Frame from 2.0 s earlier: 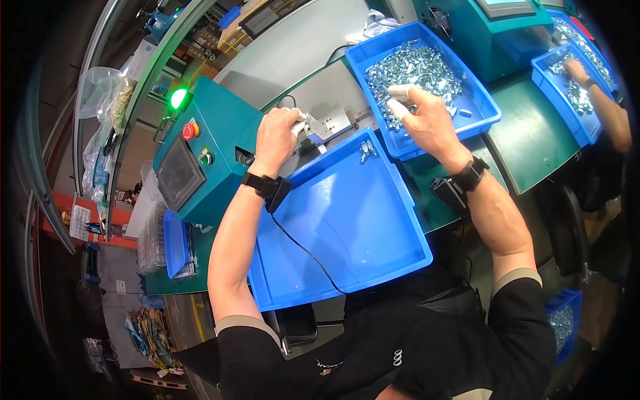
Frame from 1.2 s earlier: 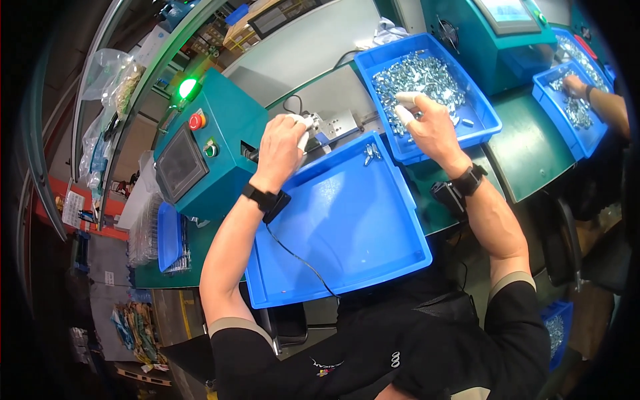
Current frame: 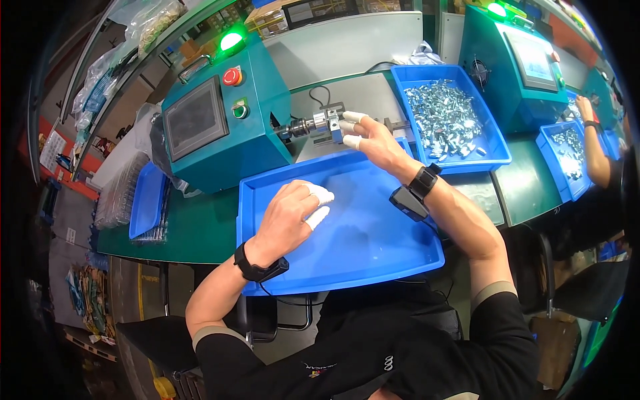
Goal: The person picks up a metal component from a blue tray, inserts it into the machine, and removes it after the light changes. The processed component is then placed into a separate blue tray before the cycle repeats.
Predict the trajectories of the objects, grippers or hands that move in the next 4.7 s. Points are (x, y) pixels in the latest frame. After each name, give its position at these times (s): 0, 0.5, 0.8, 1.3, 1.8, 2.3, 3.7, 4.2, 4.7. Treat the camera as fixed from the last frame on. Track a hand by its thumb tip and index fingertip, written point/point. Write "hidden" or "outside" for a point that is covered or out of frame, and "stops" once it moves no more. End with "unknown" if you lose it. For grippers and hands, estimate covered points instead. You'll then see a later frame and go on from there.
sliding metal fixture block: (343, 128) (347, 129) (363, 126) (363, 126) (363, 126) (363, 126) (363, 126) (356, 125) (344, 129)
small silver metal component: hidden hidden hidden hidden (387, 157) (353, 122) (348, 115) hidden hidden
left hand: (323, 213)/(329, 200) (316, 219)/(322, 207) (317, 223)/(322, 211) (338, 216)/(345, 203) (382, 172)/(381, 164) (350, 131)/(354, 124) (337, 122)/(343, 117) (333, 194)/(337, 182) (332, 210)/(337, 197)
right hand: (345, 139)/(344, 115) (354, 132)/(354, 112) (357, 118)/(366, 102) (351, 107)/(360, 90) (444, 111)/(458, 93) (445, 122)/(451, 103) (437, 125)/(440, 108) (358, 136)/(356, 110) (345, 139)/(344, 114)

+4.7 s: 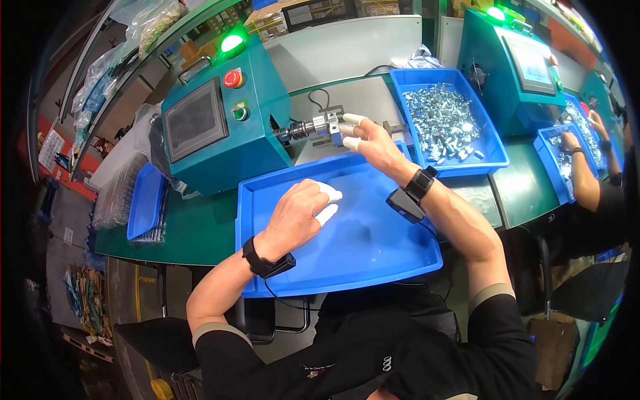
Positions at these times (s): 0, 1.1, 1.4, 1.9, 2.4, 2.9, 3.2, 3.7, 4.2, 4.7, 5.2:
sliding metal fixture block: (343, 131) (347, 131) (365, 127) stops
small silver metal component: hidden hidden hidden hidden (385, 159) (361, 142) (346, 115) (344, 117) (347, 116) hidden hidden
left hand: (331, 212)/(336, 199) (330, 222)/(335, 210) (329, 225)/(334, 212) (344, 216)/(349, 204) (379, 169)/(377, 163) (355, 148)/(360, 141) (339, 117)/(345, 111) (336, 119)/(342, 114) (336, 116)/(346, 114) (337, 116)/(347, 112) (343, 215)/(353, 199)
right hand: (344, 141)/(343, 116) (354, 128)/(357, 110) (353, 114)/(363, 97) (372, 112)/(380, 91) (444, 122)/(455, 104) (447, 126)/(452, 109) (447, 126)/(451, 112) (449, 124)/(452, 112) (450, 123)/(451, 111) (535, 227)/(527, 148) (473, 216)/(463, 163)

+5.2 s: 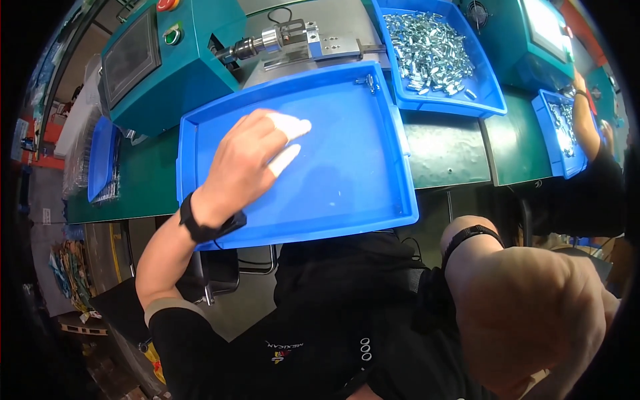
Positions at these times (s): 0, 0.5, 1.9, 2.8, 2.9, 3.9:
sliding metal fixture block: (333, 46) (333, 46) (309, 53) (324, 51) stops
left hand: (290, 148)/(302, 128) (165, 191)/(160, 175) (173, 186)/(168, 177) (174, 185)/(170, 176) (174, 184)/(170, 176) (169, 181)/(168, 174)
right hand: (478, 173)/(466, 85) (349, 55)/(355, 22) (321, 54)/(324, 32) (309, 35)/(323, 10) (308, 34)/(322, 9) (374, 33)/(369, 28)

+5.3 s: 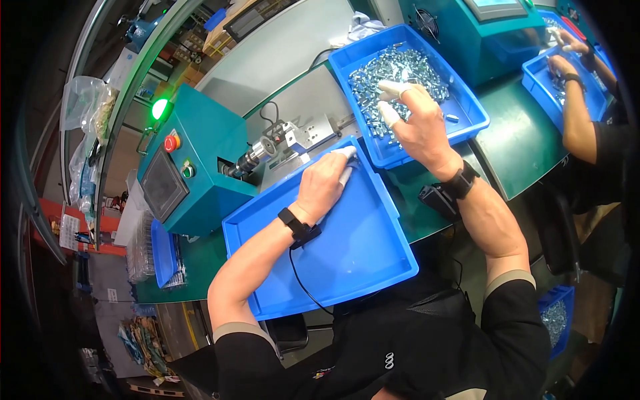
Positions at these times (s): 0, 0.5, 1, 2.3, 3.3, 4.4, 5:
sliding metal fixture block: (313, 133) (313, 133) (313, 133) (313, 133) (300, 142) (315, 131) (315, 131)
small silver metal component: (353, 158) (355, 163) (342, 166) hidden hidden hidden hidden
left hand: (346, 171)/(354, 153) (347, 172)/(352, 162) (339, 170)/(340, 162) (287, 177)/(289, 166) (289, 239)/(287, 228) (296, 257)/(294, 248) (327, 216)/(329, 199)
right hand: (386, 105)/(383, 84) (384, 106)/(380, 89) (381, 108)/(379, 90) (339, 140)/(332, 115) (299, 150)/(295, 124) (295, 126)/(296, 100) (383, 81)/(390, 47)

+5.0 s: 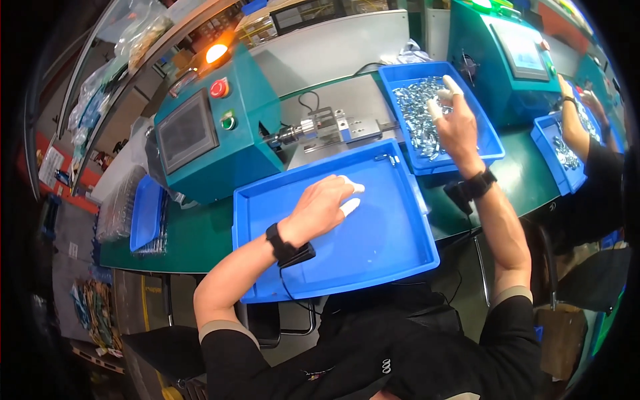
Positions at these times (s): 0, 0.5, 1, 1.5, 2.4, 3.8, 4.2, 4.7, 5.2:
sliding metal fixture block: (359, 128) (359, 128) (359, 128) (359, 128) (359, 128) (353, 131) (344, 132) (351, 132) (349, 131)
small silver metal component: (393, 159) (393, 159) (392, 165) (398, 173) (348, 116) hidden hidden hidden hidden
left hand: (355, 206)/(361, 190) (375, 179)/(384, 164) (376, 172)/(384, 162) (381, 183)/(383, 175) (329, 120)/(333, 113) (327, 218)/(328, 206) (329, 222)/(330, 207) stops
right hand: (433, 102)/(446, 77) (437, 125)/(449, 99) (435, 127)/(445, 101) (432, 125)/(438, 105) (428, 128)/(433, 107) (356, 136)/(354, 111) (345, 139)/(342, 115) (361, 120)/(361, 106) (355, 115)/(355, 105)

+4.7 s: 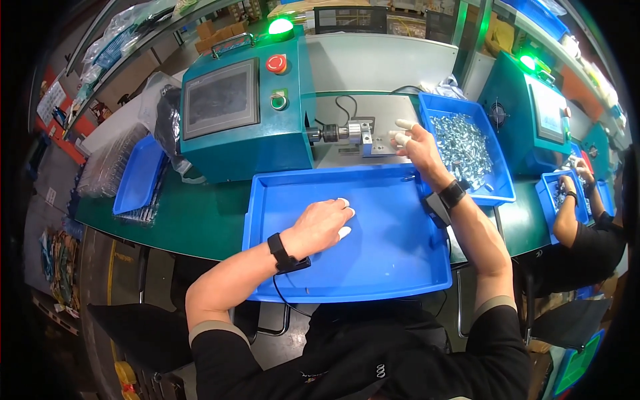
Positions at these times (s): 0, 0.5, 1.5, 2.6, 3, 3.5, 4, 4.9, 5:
small silver metal component: (409, 179) (409, 179) (409, 179) (409, 179) (412, 177) (409, 192) (400, 169) (380, 129) (380, 129)
left hand: (346, 229)/(349, 216) (346, 230)/(348, 215) (344, 228)/(345, 213) (355, 217)/(352, 206) (404, 190)/(407, 178) (401, 197)/(400, 191) (386, 173)/(392, 167) (362, 128)/(373, 127) (362, 128)/(373, 128)
right hand: (395, 137)/(395, 123) (390, 131)/(389, 121) (377, 125)/(384, 118) (456, 130)/(464, 116) (445, 150)/(449, 135) (440, 157)/(444, 141) (439, 158)/(442, 143) (435, 161)/(437, 148) (435, 160)/(437, 148)

